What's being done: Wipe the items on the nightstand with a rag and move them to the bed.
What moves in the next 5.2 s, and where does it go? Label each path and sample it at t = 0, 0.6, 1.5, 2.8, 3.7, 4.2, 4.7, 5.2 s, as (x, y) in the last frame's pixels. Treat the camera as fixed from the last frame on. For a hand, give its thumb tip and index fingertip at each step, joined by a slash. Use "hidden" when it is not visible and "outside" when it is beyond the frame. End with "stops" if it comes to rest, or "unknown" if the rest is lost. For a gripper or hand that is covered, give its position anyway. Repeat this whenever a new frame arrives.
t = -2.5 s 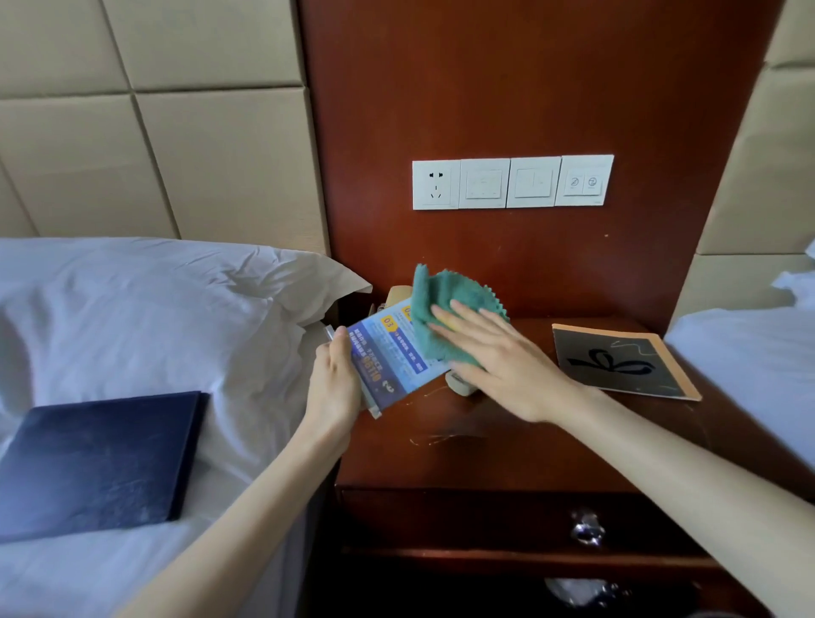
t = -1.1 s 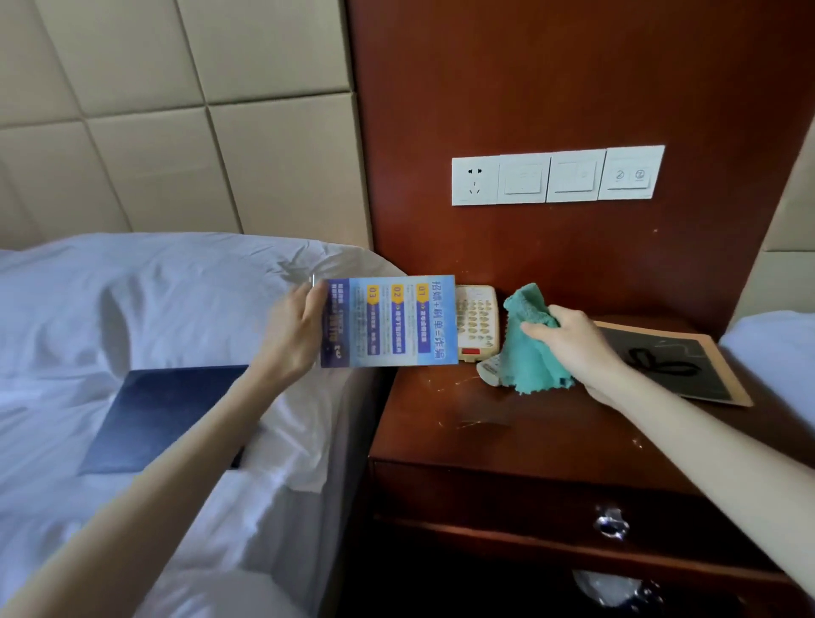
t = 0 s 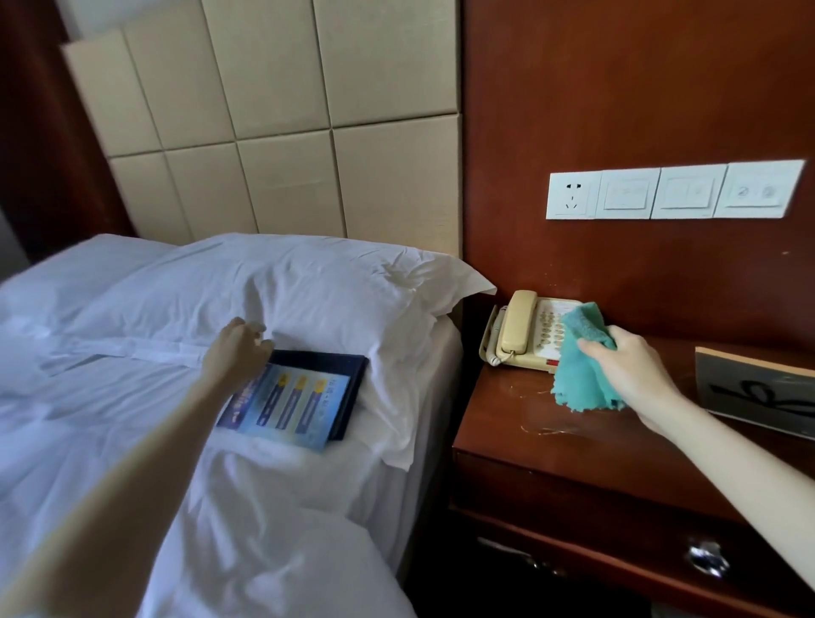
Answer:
green cleaning rag: (583, 361) (690, 369) outside (567, 328) (566, 307) (536, 326) (605, 331) (629, 328)
gray remote control: (595, 373) (595, 373) (636, 368) (541, 363) (553, 340) (536, 346) (601, 358) (586, 351)
left hand: (263, 343)/(262, 341) (466, 314)/(470, 308) (619, 391)/(586, 363) (544, 341)/(572, 352) (540, 330)/(569, 337) (519, 330)/(550, 331) (596, 375)/(607, 336) (583, 391)/(565, 328)
right hand: (581, 336)/(580, 339) (696, 340)/(695, 341) outside (541, 353)/(536, 311) (558, 313)/(553, 292) (539, 334)/(528, 313) (625, 307)/(609, 308) (623, 318)/(630, 300)

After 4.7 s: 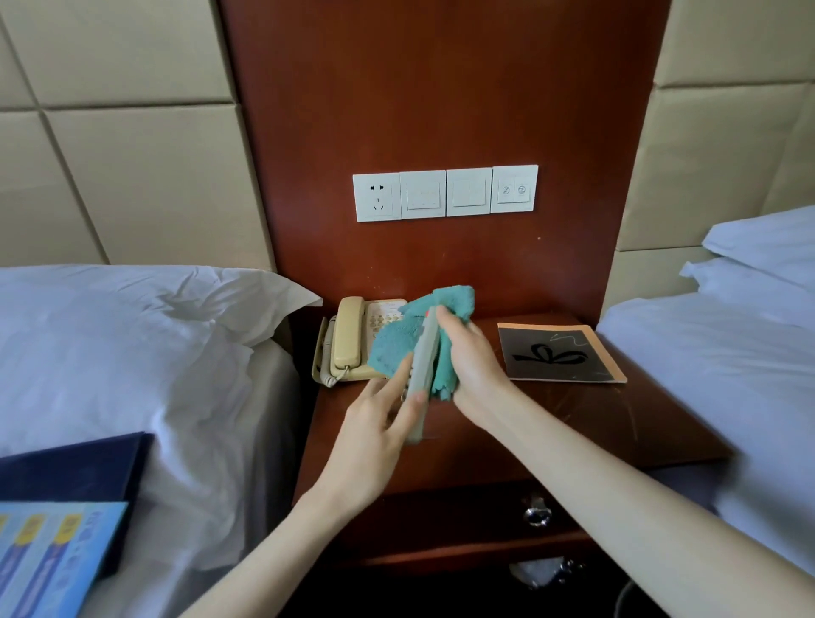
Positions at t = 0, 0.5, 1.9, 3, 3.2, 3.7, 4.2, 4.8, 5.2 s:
green cleaning rag: (424, 334) (444, 327) (427, 353) (417, 371) (378, 383) (334, 396) (365, 391) (521, 364) (601, 357)
gray remote control: (422, 372) (407, 365) (392, 351) (181, 415) (50, 476) outside outside stops
left hand: (422, 385)/(425, 342) (414, 402)/(388, 339) (360, 351)/(394, 353) (156, 420)/(146, 423) (15, 476)/(29, 476) outside (91, 447)/(110, 432) (371, 371)/(375, 364) (454, 351)/(455, 344)
right hand: (437, 307)/(424, 310) (437, 317)/(440, 299) (450, 381)/(419, 364) (426, 325)/(425, 332) (384, 335)/(381, 336) (337, 346)/(337, 346) (369, 346)/(364, 345) (532, 315)/(531, 322) (613, 312)/(607, 321)

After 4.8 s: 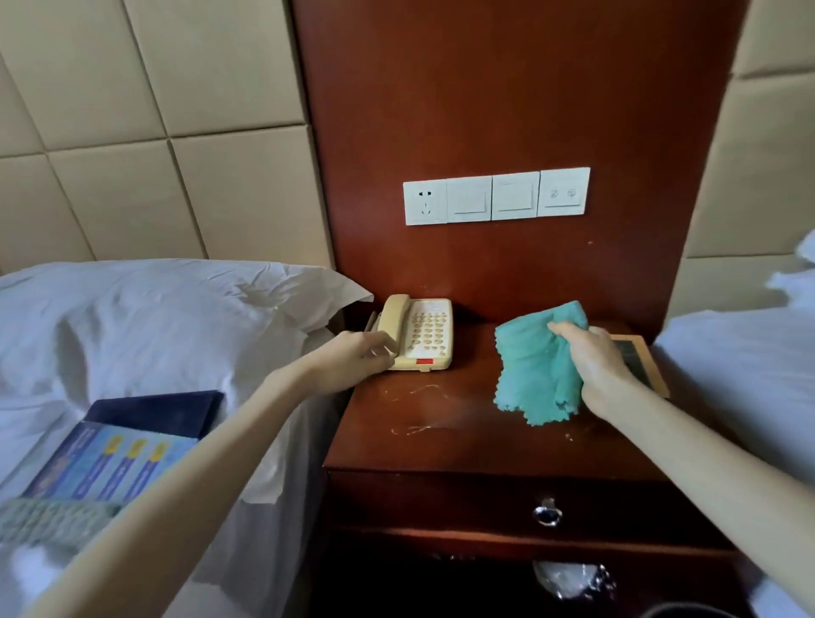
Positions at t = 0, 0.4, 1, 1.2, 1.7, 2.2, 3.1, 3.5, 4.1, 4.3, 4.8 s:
green cleaning rag: (539, 366) (627, 366) (718, 381) (735, 385) (750, 385) (726, 330) (453, 357) (418, 370) (497, 373) (498, 335) (404, 377)
gray and orange booklet: (634, 363) (634, 363) (669, 350) (679, 352) (693, 347) (699, 302) (285, 341) (279, 348) (278, 346) (291, 376) (269, 420)
left hand: (394, 359)/(400, 354) (476, 349)/(479, 343) (570, 375)/(526, 361) (571, 375)/(526, 363) (557, 367)/(545, 368) (511, 342)/(513, 336) (330, 382)/(320, 376) (332, 390)/(322, 388) (312, 392)/(303, 386) (313, 390)/(313, 387) (319, 383)/(324, 384)
right hand: (551, 318)/(552, 326) (641, 321)/(637, 329) (737, 341)/(731, 352) (756, 346)/(749, 357) (772, 344)/(759, 353) (750, 296)/(739, 308) (462, 404)/(430, 355) (402, 426)/(373, 374) (515, 365)/(484, 325) (512, 315)/(507, 284) (399, 420)/(362, 374)

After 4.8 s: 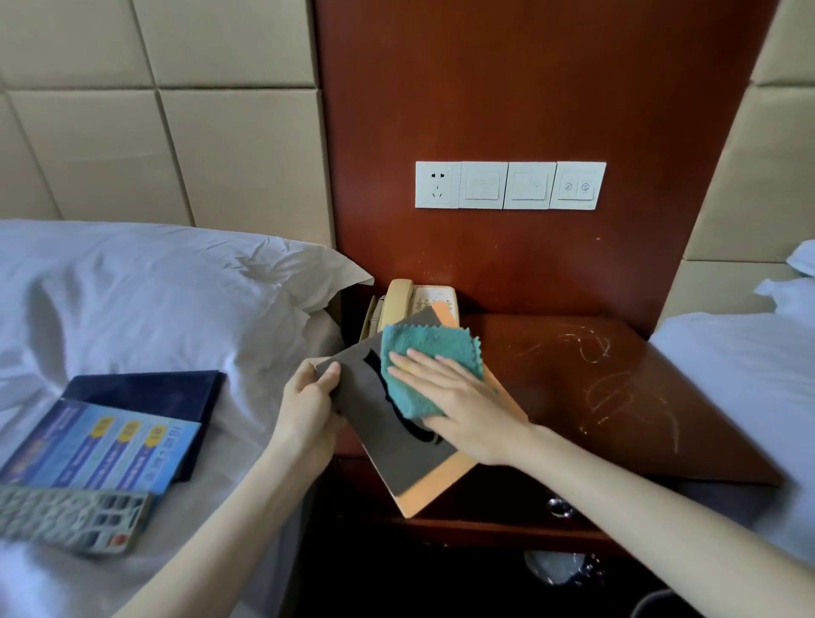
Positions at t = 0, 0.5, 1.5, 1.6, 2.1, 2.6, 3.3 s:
green cleaning rag: (429, 363) (435, 377) (426, 399) (439, 402) (446, 342) (507, 324) (514, 311)
gray and orange booklet: (418, 408) (389, 379) (343, 340) (340, 335) (383, 326) (435, 350) (418, 333)
left hand: (335, 366)/(343, 367) (304, 351)/(310, 350) (264, 344)/(265, 344) (259, 340)/(262, 341) (323, 328)/(338, 333) (413, 407)/(429, 384) (338, 354)/(361, 331)
right hand: (422, 409)/(386, 358) (427, 420)/(386, 373) (438, 435)/(390, 405) (445, 402)/(411, 371) (471, 300)/(455, 311) (481, 320)/(480, 311) (486, 306)/(480, 296)

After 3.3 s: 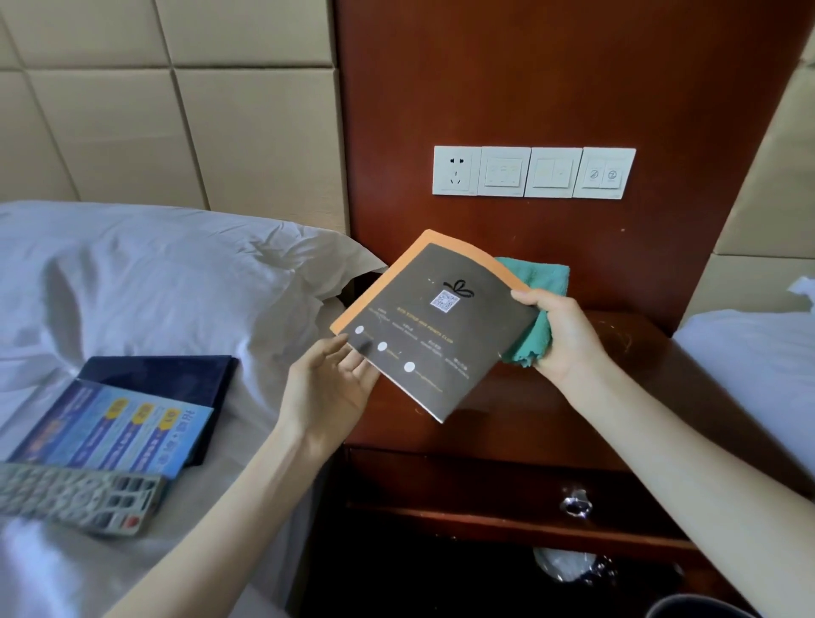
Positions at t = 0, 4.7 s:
green cleaning rag: (536, 303) (489, 350)
gray and orange booklet: (436, 324) (348, 300)
left hand: (353, 343)/(376, 320) (308, 330)/(317, 289)
right hand: (507, 298)/(500, 287) (489, 334)/(468, 310)

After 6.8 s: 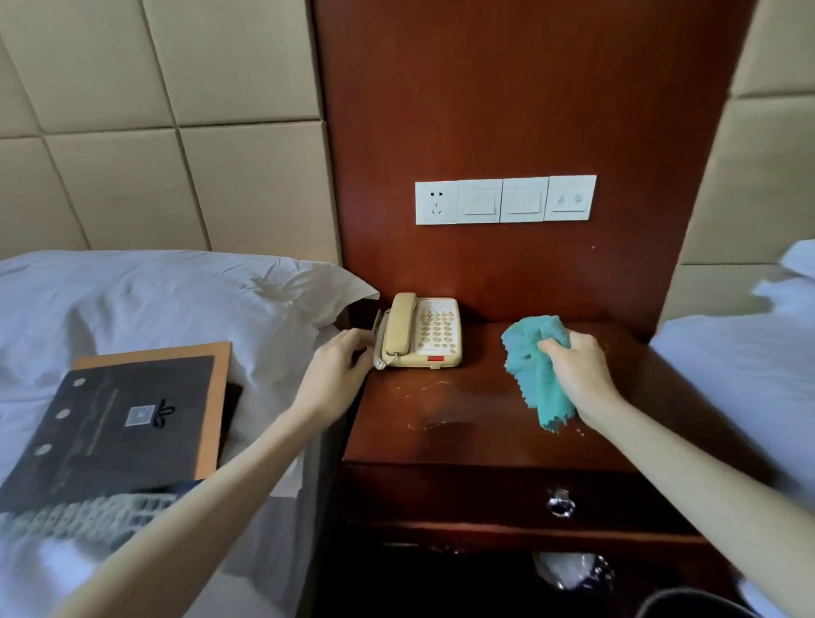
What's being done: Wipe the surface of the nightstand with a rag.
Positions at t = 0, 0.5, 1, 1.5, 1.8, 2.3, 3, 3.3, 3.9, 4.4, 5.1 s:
green cleaning rag: (537, 367) (739, 405) (685, 414) (700, 432) (741, 384) (664, 426) (643, 406) (664, 394) (639, 392) (601, 414) (589, 390)
left hand: (369, 350)/(376, 338) (513, 408)/(517, 392) (526, 413)/(538, 399) (524, 416)/(538, 410) (521, 414)/(536, 402) (524, 415)/(537, 402) (535, 425)/(547, 410) (535, 427)/(545, 408) (537, 423)/(542, 403) (531, 423)/(538, 405) (522, 415)/(530, 402)
right hand: (546, 342)/(535, 349) (754, 384)/(739, 388) (679, 425)/(678, 406) (691, 404)/(680, 405) (740, 360)/(725, 371) (638, 451)/(621, 417) (629, 427)/(605, 402) (642, 408)/(636, 380) (616, 408)/(600, 386) (585, 438)/(562, 413) (566, 407)/(550, 384)

